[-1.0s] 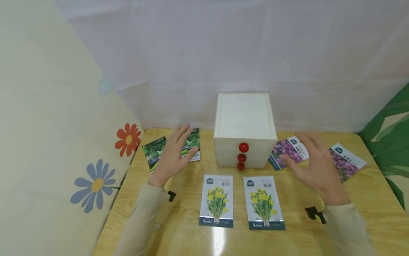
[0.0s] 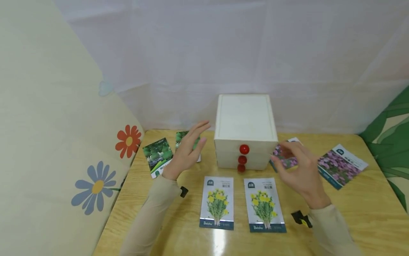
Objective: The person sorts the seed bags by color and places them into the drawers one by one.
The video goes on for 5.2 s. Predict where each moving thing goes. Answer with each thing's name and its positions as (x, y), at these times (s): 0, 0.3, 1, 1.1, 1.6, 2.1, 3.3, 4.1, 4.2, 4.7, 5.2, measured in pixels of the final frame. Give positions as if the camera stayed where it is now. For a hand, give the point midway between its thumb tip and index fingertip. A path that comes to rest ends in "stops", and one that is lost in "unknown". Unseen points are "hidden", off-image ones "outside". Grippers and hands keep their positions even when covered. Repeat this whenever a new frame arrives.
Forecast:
left hand: (200, 131) (206, 129) (211, 130) stops
right hand: (267, 153) (264, 153) (255, 152) (254, 152) (248, 152) (241, 151) (236, 151) stops

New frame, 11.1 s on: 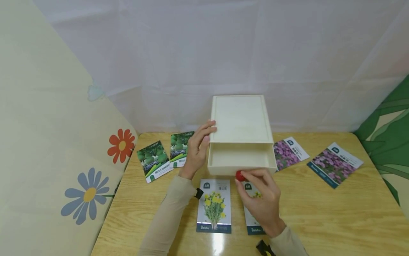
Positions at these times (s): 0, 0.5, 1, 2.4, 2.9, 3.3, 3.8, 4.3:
left hand: (206, 133) (206, 133) (206, 133) (203, 134) (203, 144) (204, 154) (206, 174) (209, 180)
right hand: (232, 179) (233, 181) (233, 184) (236, 191) (232, 201) (220, 211) (214, 224) (217, 228)

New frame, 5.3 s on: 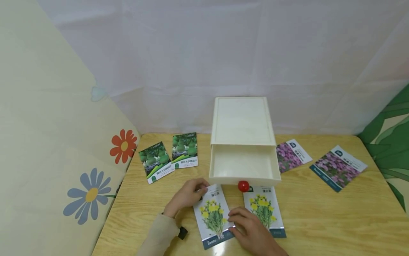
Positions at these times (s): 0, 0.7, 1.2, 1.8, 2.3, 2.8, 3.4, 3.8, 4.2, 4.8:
yellow dandelion seed packet: (213, 215) (218, 218) (224, 218) (232, 214) (237, 218) (242, 219) (245, 219) (246, 219) (246, 219) (247, 215)
left hand: (202, 188) (201, 190) (201, 191) (202, 199) (206, 207) (209, 208) (210, 209) (210, 208) (209, 207) (208, 203)
right hand: (221, 226) (225, 216) (237, 219) (246, 214) (253, 215) (257, 216) (263, 215) (264, 215) (265, 214) (268, 210)

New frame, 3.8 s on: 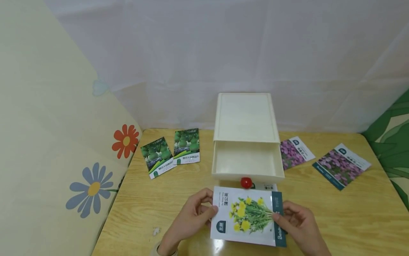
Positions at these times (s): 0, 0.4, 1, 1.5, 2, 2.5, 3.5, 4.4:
yellow dandelion seed packet: (249, 216) (249, 216) (250, 211) (246, 199) (248, 191) (250, 178) (248, 167) (248, 160)
left hand: (212, 204) (212, 204) (211, 200) (207, 190) (210, 184) (215, 191) (211, 182) (210, 175)
right hand: (266, 212) (267, 211) (271, 208) (272, 208) (275, 208) (276, 198) (275, 181) (275, 172)

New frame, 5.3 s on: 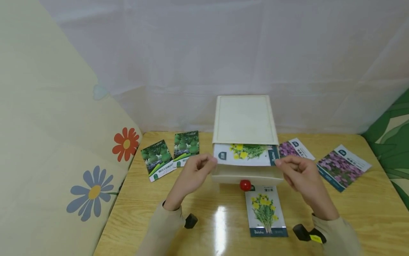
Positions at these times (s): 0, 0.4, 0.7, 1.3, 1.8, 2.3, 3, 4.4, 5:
left hand: (210, 164) (210, 158) (210, 155) (209, 153) (207, 154) (206, 155) (201, 160) (216, 175) (229, 177)
right hand: (270, 163) (269, 157) (269, 153) (268, 151) (269, 152) (271, 153) (278, 160) (264, 186) (262, 200)

